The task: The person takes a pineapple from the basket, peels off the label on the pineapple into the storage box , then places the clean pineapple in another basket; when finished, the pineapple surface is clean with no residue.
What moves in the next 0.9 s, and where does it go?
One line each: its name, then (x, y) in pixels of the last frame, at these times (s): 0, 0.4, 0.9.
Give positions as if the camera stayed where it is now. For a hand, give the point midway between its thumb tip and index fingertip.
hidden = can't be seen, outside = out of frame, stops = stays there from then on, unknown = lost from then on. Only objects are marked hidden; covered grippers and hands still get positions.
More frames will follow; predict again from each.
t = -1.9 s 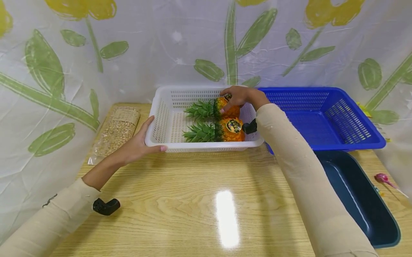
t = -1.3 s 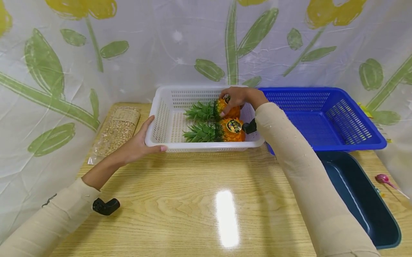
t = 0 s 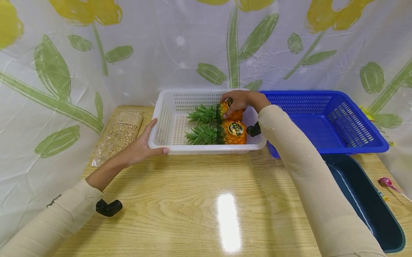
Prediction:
small pineapple with green crown: (220, 112) (222, 110) (223, 104)
round black and yellow label: (229, 102) (231, 98) (235, 92)
right hand: (216, 110) (218, 106) (220, 100)

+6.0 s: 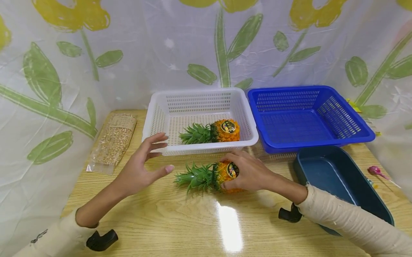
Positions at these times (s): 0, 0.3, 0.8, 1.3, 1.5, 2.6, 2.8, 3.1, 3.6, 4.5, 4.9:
round black and yellow label: (232, 171) (232, 171) (232, 171) (232, 171) (232, 171) (232, 171) (235, 169) (235, 168) (236, 168) (240, 167) (250, 167)
left hand: (165, 149) (186, 166) (198, 175) stops
right hand: (216, 172) (216, 172) (215, 172) (215, 172) (215, 172) (224, 166) (226, 166) (227, 166) (232, 165) (237, 164) (246, 165)

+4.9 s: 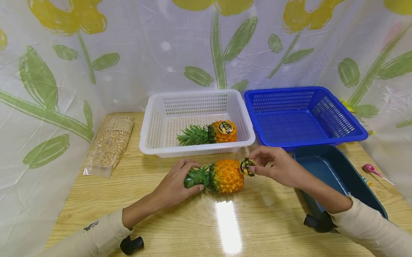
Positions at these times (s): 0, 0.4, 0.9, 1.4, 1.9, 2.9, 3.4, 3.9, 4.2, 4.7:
round black and yellow label: (248, 167) (260, 167) (278, 166) (296, 166) (304, 163) (303, 165) stops
right hand: (244, 165) (256, 165) (274, 163) (291, 160) (300, 158) (299, 162) (299, 159) (303, 158) (302, 159) (285, 165)

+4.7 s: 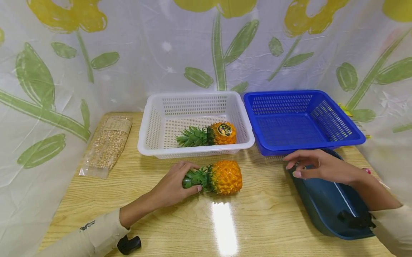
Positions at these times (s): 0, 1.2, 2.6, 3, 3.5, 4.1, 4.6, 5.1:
small pineapple with green crown: (214, 178) (214, 178) (212, 177) (212, 176) (213, 177) (216, 179) (226, 180) (244, 169)
left hand: (197, 176) (197, 176) (197, 176) (197, 175) (197, 176) (196, 178) (191, 172) (182, 157)
right hand: (284, 167) (231, 169) (207, 174) (208, 173) (208, 173) (212, 173) (222, 176) (241, 164)

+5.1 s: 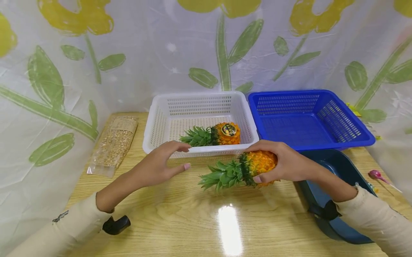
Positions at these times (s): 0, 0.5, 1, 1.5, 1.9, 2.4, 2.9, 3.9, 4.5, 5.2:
small pineapple with green crown: (248, 170) (264, 157) (275, 138) (285, 122) (292, 115) (294, 109) (299, 107) (299, 112) (296, 117) (294, 119)
left hand: (186, 156) (181, 148) (181, 149) (181, 154) stops
right hand: (245, 164) (259, 151) (271, 133) (279, 117) (286, 108) (289, 102) (295, 101) (294, 105) (289, 110) (288, 113)

